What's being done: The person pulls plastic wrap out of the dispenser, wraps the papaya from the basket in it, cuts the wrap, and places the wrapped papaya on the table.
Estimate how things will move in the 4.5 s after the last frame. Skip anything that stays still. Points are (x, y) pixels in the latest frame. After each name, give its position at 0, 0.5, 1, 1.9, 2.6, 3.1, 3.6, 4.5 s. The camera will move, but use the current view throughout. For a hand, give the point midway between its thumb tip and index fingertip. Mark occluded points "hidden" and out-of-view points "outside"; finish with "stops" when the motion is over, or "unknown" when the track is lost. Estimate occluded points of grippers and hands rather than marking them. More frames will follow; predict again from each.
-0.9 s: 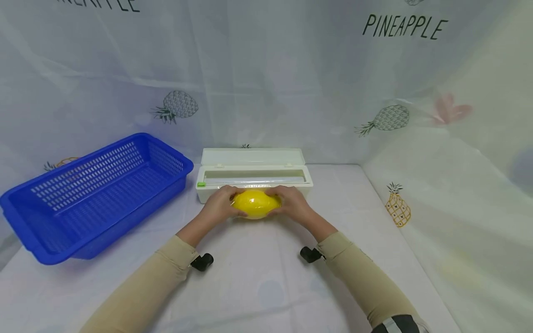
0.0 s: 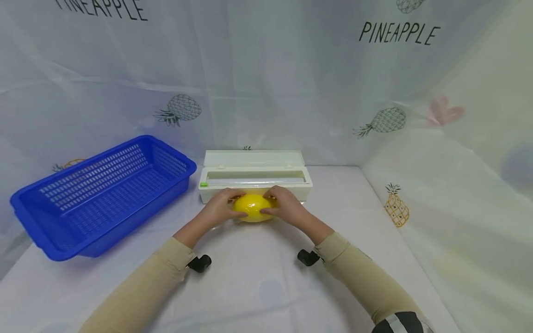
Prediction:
green cutter slider: (204, 185) (204, 185) (204, 185) (204, 185) (223, 183) (246, 182) (259, 182) (287, 181)
left hand: (246, 206) (219, 194) (209, 187) stops
right hand: (263, 207) (260, 204) (232, 187) (202, 188) (220, 188) (246, 187) (259, 187) (289, 187)

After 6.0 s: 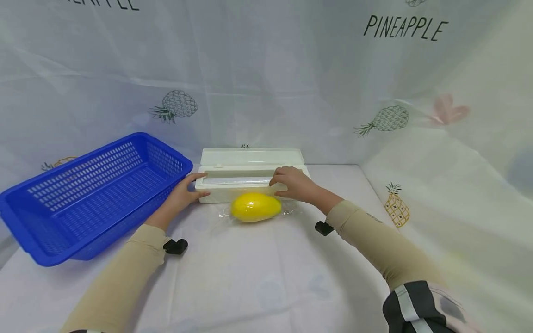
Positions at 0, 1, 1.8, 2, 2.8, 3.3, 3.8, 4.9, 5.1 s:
yellow papaya: (257, 207) (257, 207) (257, 207) (257, 207) (256, 215) (257, 215) (255, 220) (253, 211) (253, 211)
clear plastic wrap sheet: (255, 203) (253, 205) (256, 205) (255, 208) (256, 213) (258, 214) (255, 219) (253, 211) (254, 211)
left hand: (205, 183) (197, 187) (239, 194) (237, 194) (248, 208) (248, 212) (247, 214) (245, 203) (244, 199)
right hand: (274, 192) (267, 187) (268, 188) (268, 190) (267, 204) (267, 208) (267, 214) (265, 204) (266, 203)

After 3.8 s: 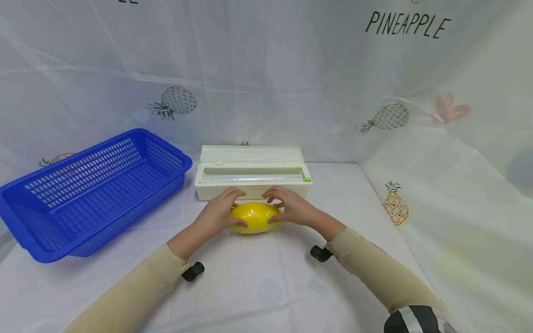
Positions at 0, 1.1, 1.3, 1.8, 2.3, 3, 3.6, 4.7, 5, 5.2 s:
clear plastic wrap sheet: (255, 216) (252, 209) (253, 209) (253, 211) (252, 213) (250, 228) (263, 232) (266, 235) stops
left hand: (247, 211) (245, 201) (244, 197) (246, 205) (245, 210) (250, 218) (265, 213) stops
right hand: (266, 212) (265, 202) (266, 201) (254, 205) (250, 214) (264, 224) (276, 222) (283, 245) (282, 248) (284, 249)

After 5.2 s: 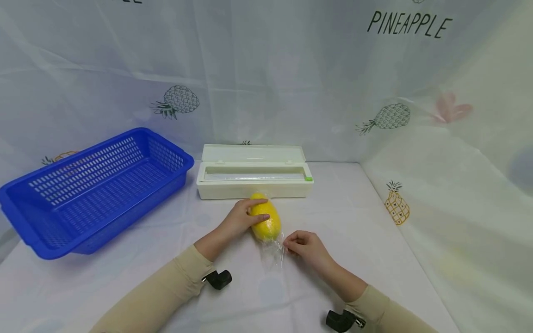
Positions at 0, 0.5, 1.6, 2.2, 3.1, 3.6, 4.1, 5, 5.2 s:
clear plastic wrap sheet: (268, 234) (269, 234) (268, 232) (267, 233) (266, 233) (270, 233) (276, 230) (277, 224) (276, 223)
left hand: (270, 210) (268, 208) (268, 208) (267, 207) (268, 214) (272, 246) (276, 260) (273, 228) (271, 225)
right hand: (285, 248) (282, 268) (290, 257) (278, 262) (279, 264) (280, 262) (286, 256) (290, 231) (284, 226)

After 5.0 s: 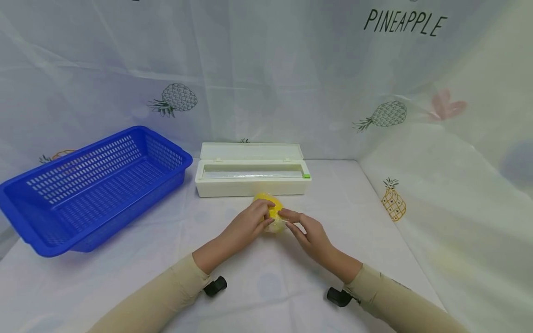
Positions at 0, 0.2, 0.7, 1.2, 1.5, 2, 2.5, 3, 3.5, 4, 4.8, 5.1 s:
yellow papaya: (269, 213) (270, 212) (271, 212) (271, 211) (270, 210) (270, 212) (268, 212) (266, 215) (267, 217) (266, 225) (254, 214) (254, 213)
clear plastic wrap sheet: (275, 221) (275, 220) (272, 215) (271, 213) (270, 212) (271, 216) (269, 217) (266, 217) (267, 217) (268, 230) (255, 223) (254, 220)
left hand: (271, 225) (269, 222) (268, 206) (265, 207) (266, 205) (270, 208) (268, 217) (265, 214) (257, 206) (260, 200) (258, 197) (260, 196)
right hand: (288, 227) (282, 223) (278, 210) (278, 206) (280, 206) (279, 214) (278, 212) (276, 221) (294, 204) (272, 218) (258, 229) (248, 248)

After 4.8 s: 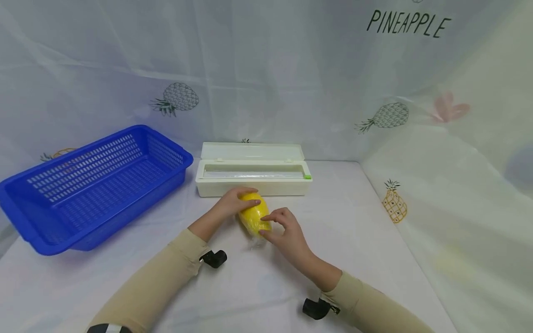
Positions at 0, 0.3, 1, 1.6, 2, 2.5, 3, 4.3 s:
clear plastic wrap sheet: (256, 224) (254, 221) (259, 225) (259, 229) (260, 230) (260, 229) (262, 234) (259, 228)
right hand: (259, 230) (249, 249) (274, 248) (271, 248) (270, 257) (275, 257) (273, 270) (265, 253)

